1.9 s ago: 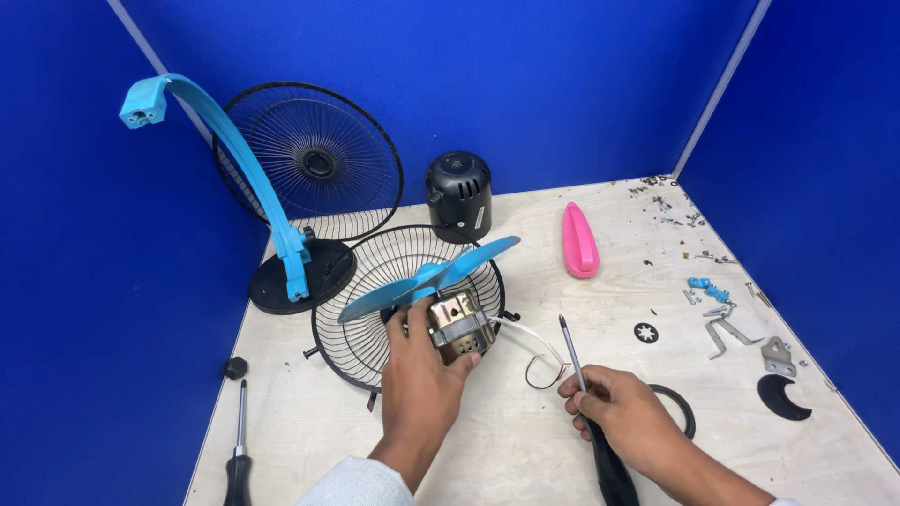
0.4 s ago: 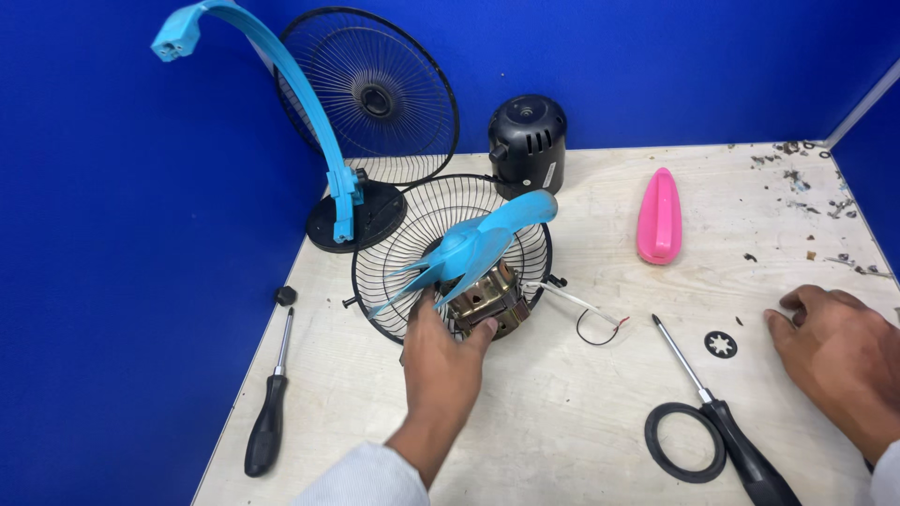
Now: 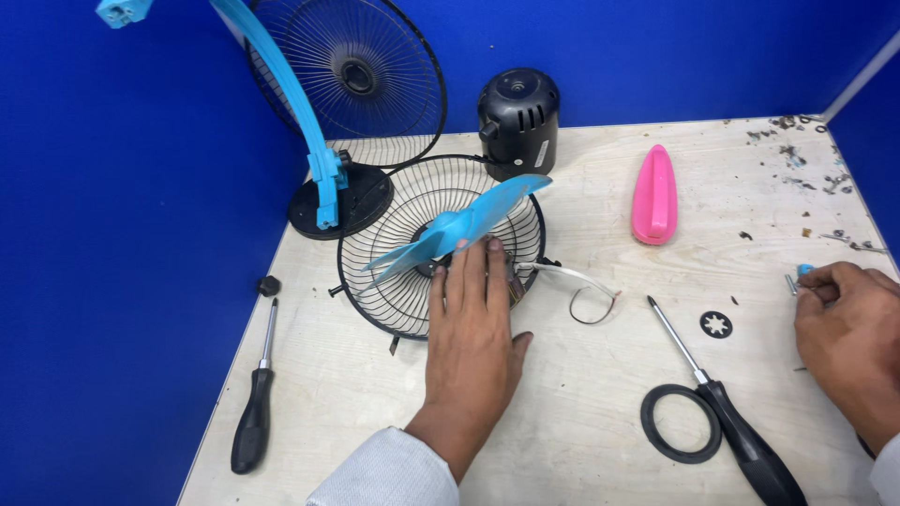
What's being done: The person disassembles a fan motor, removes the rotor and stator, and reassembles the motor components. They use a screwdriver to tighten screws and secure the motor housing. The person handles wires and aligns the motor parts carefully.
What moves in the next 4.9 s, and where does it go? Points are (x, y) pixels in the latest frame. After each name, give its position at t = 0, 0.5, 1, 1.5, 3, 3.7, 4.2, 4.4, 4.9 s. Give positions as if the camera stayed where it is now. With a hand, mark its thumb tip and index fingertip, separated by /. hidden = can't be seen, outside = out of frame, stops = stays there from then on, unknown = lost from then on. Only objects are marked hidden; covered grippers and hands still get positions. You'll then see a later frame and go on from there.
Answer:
metal fan motor with blue blades: (471, 259) (465, 274) (450, 284) (453, 280) (460, 242) (475, 272) (476, 273) (483, 276) (485, 275)
silver bolt: (792, 284) (792, 284) (766, 278) (720, 267) (495, 272) (496, 275) (502, 278) (505, 279) (503, 266)
left hand: (527, 333)/(492, 242) (479, 329)/(458, 258) (501, 308)/(410, 293) (484, 305)/(436, 277) (508, 284)/(433, 227) (520, 311)/(480, 249) (518, 313)/(480, 250) (526, 322)/(492, 254) (528, 320)/(498, 254)
right hand: (802, 292)/(809, 288) (785, 297)/(805, 295) (769, 293)/(777, 279) (727, 285)/(725, 264) (507, 284)/(515, 274) (514, 274)/(517, 262) (516, 285)/(518, 269) (517, 280)/(522, 266) (519, 277)/(521, 264)

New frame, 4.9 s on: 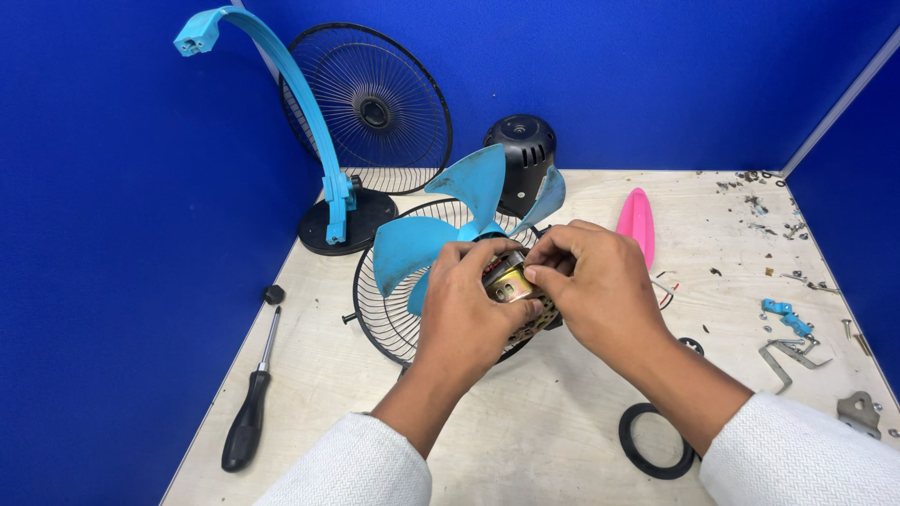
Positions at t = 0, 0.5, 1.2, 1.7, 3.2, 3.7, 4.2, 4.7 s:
silver bolt: (522, 261) (528, 264) (533, 274) (531, 271) (529, 304) stops
small metal nut: hidden hidden hidden hidden (536, 248) (512, 267) (515, 266) hidden
left hand: (540, 312)/(515, 254) (541, 312)/(519, 254) (541, 310)/(512, 247) (540, 308)/(511, 249) (522, 340)/(506, 251) stops
right hand: (533, 275)/(535, 265) (539, 272)/(541, 264) (557, 243)/(547, 250) (708, 369)/(705, 362) (540, 249)/(538, 244) (516, 266)/(512, 268) (536, 274)/(522, 266) (538, 279)/(521, 273)

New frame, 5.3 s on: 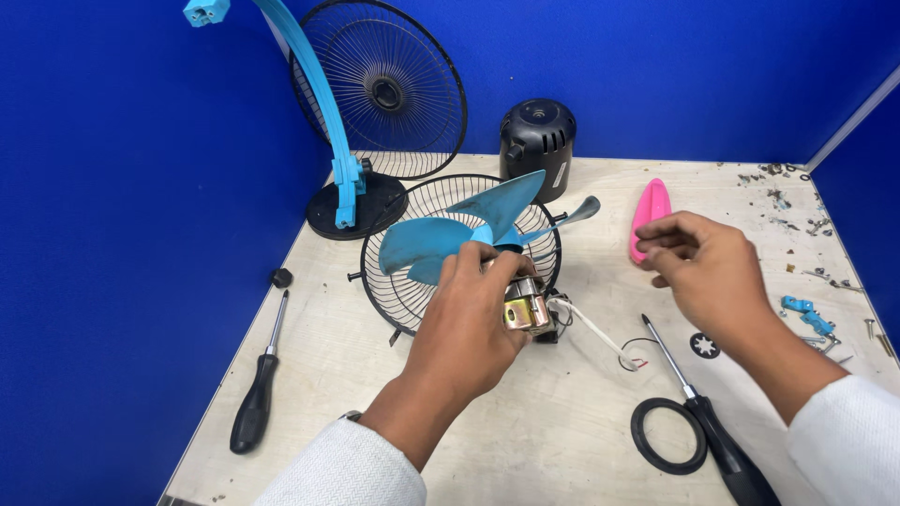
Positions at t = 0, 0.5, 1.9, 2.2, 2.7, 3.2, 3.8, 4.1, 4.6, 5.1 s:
metal fan motor with blue blades: (516, 287) (502, 269) (472, 264) (480, 265) (535, 289) (528, 281) (507, 275) (510, 275) (495, 274) (490, 277)
silver bolt: (539, 308) (505, 287) (482, 271) (489, 277) (583, 356) (608, 474) stops
small metal nut: hidden hidden hidden hidden (687, 273) (666, 249) (720, 260) (707, 305) (715, 310) (727, 317)
left hand: (523, 340)/(530, 273) (521, 322)/(505, 254) (512, 302)/(474, 242) (515, 310)/(482, 248) (549, 360)/(549, 278) (554, 336)/(536, 265) (540, 320)/(507, 246) (538, 325)/(502, 236) (529, 302)/(495, 240) (519, 317)/(493, 258)
right hand: (650, 256)/(638, 237) (597, 306)/(583, 298) (541, 296)/(539, 290) (588, 295)/(587, 292) (694, 275)/(683, 272) (678, 251)/(666, 242) (727, 266)/(725, 258) (716, 309)/(712, 303) (723, 315)/(719, 306) (730, 317)/(734, 311)

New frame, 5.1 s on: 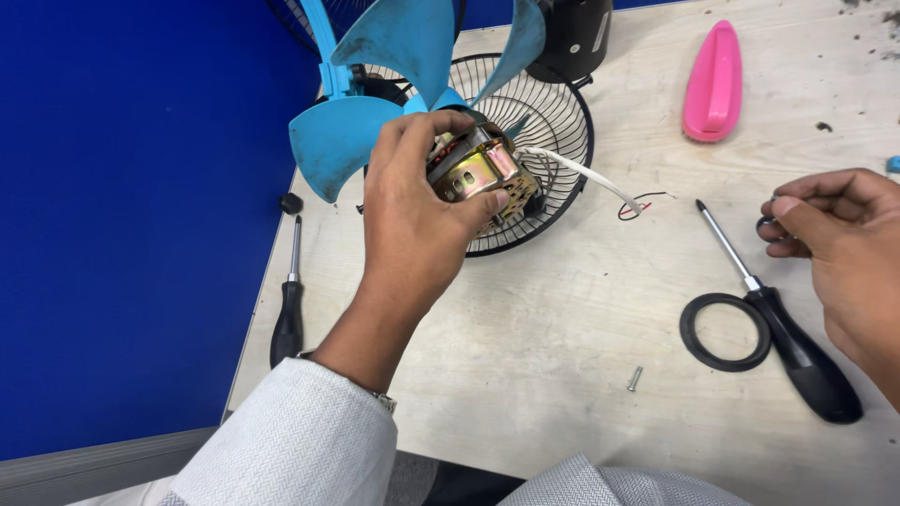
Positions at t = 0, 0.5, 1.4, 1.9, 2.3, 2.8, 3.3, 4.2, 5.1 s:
metal fan motor with blue blades: (465, 157) (478, 173) (495, 159) (497, 167) (495, 167) (496, 163) (491, 159) (483, 159) (479, 169)
silver bolt: (634, 378) (634, 378) (634, 378) (634, 378) (634, 378) (634, 378) (634, 378) (634, 378) (630, 357)
small metal nut: (775, 200) (682, 186) (523, 133) (528, 146) (523, 142) hidden hidden hidden hidden
left hand: (503, 204)/(467, 133) (519, 223)/(480, 139) (515, 221)/(502, 122) (514, 228)/(505, 139) (515, 228)/(501, 130) (512, 225)/(501, 121) (513, 218)/(498, 115) (510, 221)/(493, 139) (507, 221)/(483, 138)
right hand: (779, 199)/(786, 191) (687, 185)/(689, 177) (531, 134)/(521, 135) (533, 140)/(533, 149) (541, 134)/(528, 151) (549, 120)/(534, 118) (540, 120)/(523, 102) (641, 158)/(621, 143) (642, 404)/(637, 383)

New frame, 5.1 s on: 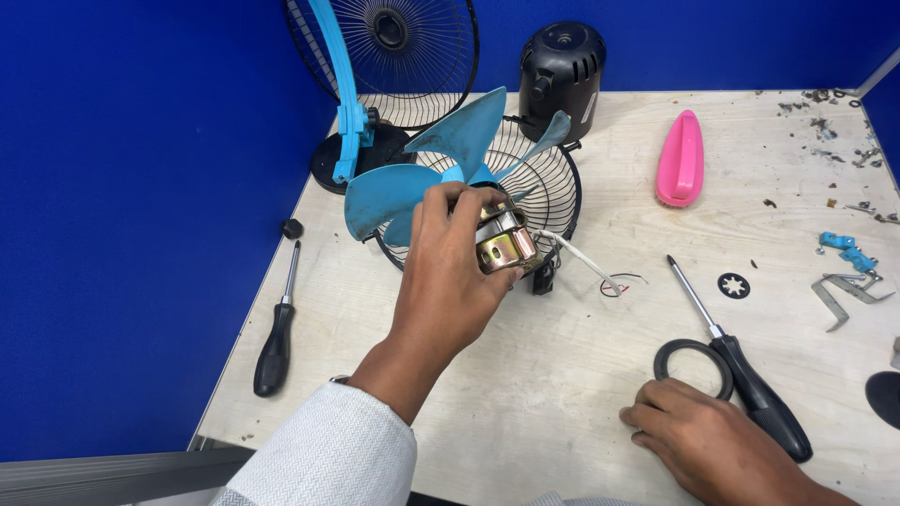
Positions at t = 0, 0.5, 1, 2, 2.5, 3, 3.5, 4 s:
silver bolt: (615, 403) (625, 395) (525, 250) (527, 230) (526, 234) (531, 240) (534, 242) (532, 229)
left hand: (518, 279)/(499, 203) (518, 287)/(503, 211) (520, 284)/(501, 213) (525, 283)/(509, 204) (526, 288)/(510, 210) (530, 280)/(512, 202) (533, 281)/(517, 204) (531, 263)/(512, 196)
right hand: (638, 448)/(632, 427) (633, 409)/(622, 390) (541, 254)/(547, 243) (526, 245)/(536, 230) (528, 248)/(525, 209) (548, 249)/(542, 206) (591, 230)/(591, 210) (650, 334)/(650, 321)

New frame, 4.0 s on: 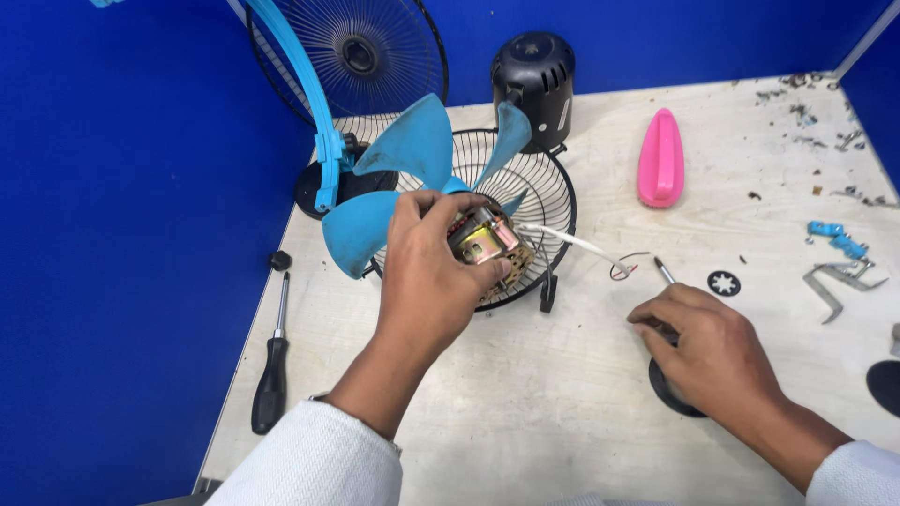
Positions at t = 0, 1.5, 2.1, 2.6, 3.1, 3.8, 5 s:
metal fan motor with blue blades: (474, 228) (492, 239) (487, 240) (481, 221) (471, 219) (462, 223) (460, 230)
silver bolt: (498, 240) (518, 260) (513, 259) (507, 239) (494, 236) (486, 240) (483, 247)
small metal nut: hidden (523, 191) (503, 203) (499, 190) hidden hidden hidden
left hand: (508, 272)/(482, 207) (520, 297)/(489, 187) (514, 298)/(482, 189) (504, 275)/(471, 177) (495, 282)/(480, 190) (486, 287)/(475, 194) (486, 295)/(460, 178)
right hand: (639, 331)/(638, 318) (529, 195)/(530, 198) (522, 207)/(511, 206) (526, 215)/(501, 177) (505, 229)/(497, 169) (509, 240)/(515, 206) (502, 246)/(498, 206)

